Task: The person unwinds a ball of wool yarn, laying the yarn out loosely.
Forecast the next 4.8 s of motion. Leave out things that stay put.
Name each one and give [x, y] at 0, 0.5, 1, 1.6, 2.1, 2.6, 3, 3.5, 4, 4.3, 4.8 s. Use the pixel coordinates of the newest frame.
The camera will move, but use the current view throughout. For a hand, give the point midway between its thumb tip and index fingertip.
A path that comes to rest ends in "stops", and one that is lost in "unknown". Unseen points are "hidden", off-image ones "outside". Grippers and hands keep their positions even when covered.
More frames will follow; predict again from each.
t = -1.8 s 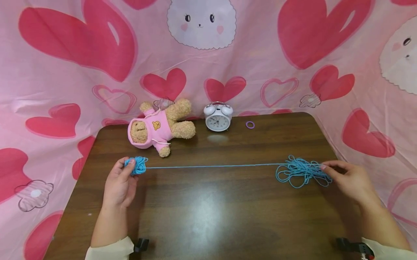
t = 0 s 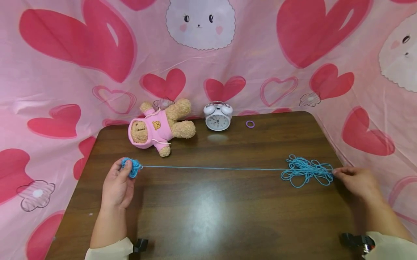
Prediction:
blue ball of yarn: [133, 168] [134, 165] [136, 163] [138, 163] [140, 162] [142, 161] [143, 161] [147, 161] [151, 163] [154, 165] [160, 167]
left hand: [126, 161] [127, 161] [131, 159] [136, 160] [138, 160] [138, 160] [139, 161] [142, 162] [149, 160] [153, 162] [157, 163]
right hand: [340, 172] [340, 173] [344, 172] [326, 164] [301, 157] [273, 156] [254, 157] [228, 162] [206, 169] [194, 172] [176, 171]

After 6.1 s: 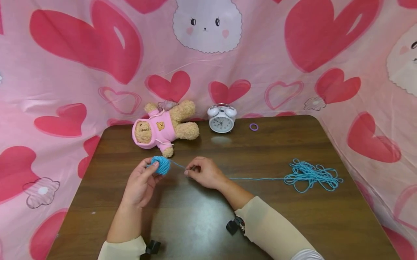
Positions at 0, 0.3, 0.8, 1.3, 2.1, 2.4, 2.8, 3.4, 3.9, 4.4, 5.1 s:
blue ball of yarn: [160, 165] [157, 165] [156, 164] [158, 165] [158, 169] [155, 167] [152, 166] [152, 170] [153, 170] [147, 166] [143, 170]
left hand: [156, 163] [154, 162] [151, 163] [152, 163] [150, 165] [147, 164] [143, 164] [146, 164] [148, 164] [140, 162] [134, 162]
right hand: [185, 173] [195, 174] [209, 173] [222, 171] [240, 164] [246, 166] [256, 170] [278, 163] [297, 164] [312, 169] [337, 176]

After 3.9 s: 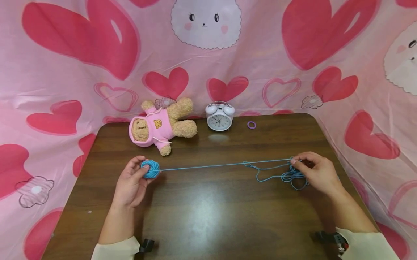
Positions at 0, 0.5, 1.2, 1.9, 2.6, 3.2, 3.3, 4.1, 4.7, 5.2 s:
blue ball of yarn: [150, 169] [144, 165] [140, 168] [137, 168] [125, 169] [125, 169] [126, 169] [128, 167] [130, 165] [134, 165]
left hand: [145, 162] [137, 161] [131, 161] [124, 161] [109, 162] [110, 162] [111, 161] [114, 159] [117, 156] [127, 154]
right hand: [295, 162] [309, 167] [334, 174] [340, 177] [347, 177] [345, 177] [345, 177] [328, 168] [288, 157] [253, 159]

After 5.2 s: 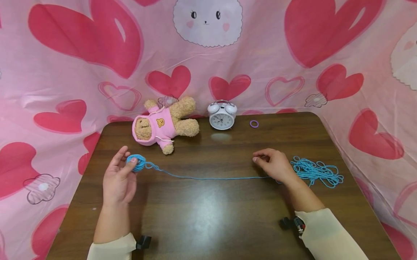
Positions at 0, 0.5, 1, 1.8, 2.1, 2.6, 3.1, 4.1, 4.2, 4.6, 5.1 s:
blue ball of yarn: [136, 163] [147, 159] [150, 158] [144, 155] [143, 156] [143, 159] [143, 161] [139, 163] [138, 163] [134, 162] [126, 163]
left hand: [130, 153] [140, 155] [143, 153] [134, 152] [134, 153] [134, 156] [135, 157] [129, 159] [128, 159] [124, 160] [115, 161]
right hand: [255, 158] [228, 163] [205, 171] [188, 177] [192, 175] [203, 171] [219, 168] [261, 163] [265, 163] [284, 164] [309, 165]

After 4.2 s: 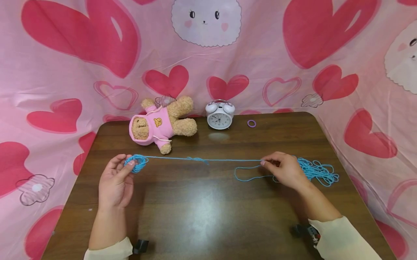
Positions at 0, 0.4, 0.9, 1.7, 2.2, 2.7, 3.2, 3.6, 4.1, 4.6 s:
blue ball of yarn: [136, 163] [132, 163] [124, 163] [119, 163] [120, 165] [123, 165] [126, 164] [129, 164] [138, 163] [156, 161]
left hand: [126, 159] [121, 160] [113, 161] [107, 162] [108, 163] [111, 162] [115, 162] [117, 161] [127, 160] [146, 158]
right hand: [263, 162] [282, 164] [306, 164] [350, 167] [349, 172] [343, 175] [345, 176] [349, 171] [315, 157] [261, 153]

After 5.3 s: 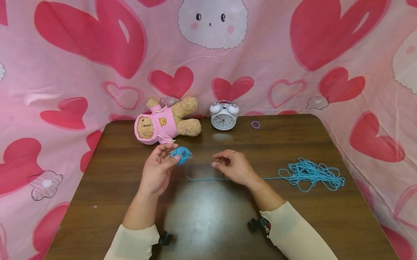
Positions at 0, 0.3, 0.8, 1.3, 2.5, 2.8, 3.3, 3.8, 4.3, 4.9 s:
blue ball of yarn: [181, 155] [189, 154] [191, 155] [184, 158] [166, 157] [160, 159] [155, 161] [154, 167] [144, 166] [132, 166]
left hand: [174, 152] [182, 152] [184, 153] [177, 156] [157, 157] [153, 156] [147, 157] [137, 157] [124, 157] [116, 157]
right hand: [213, 162] [198, 168] [195, 170] [208, 165] [240, 162] [249, 161] [271, 156] [297, 154] [327, 159] [354, 172]

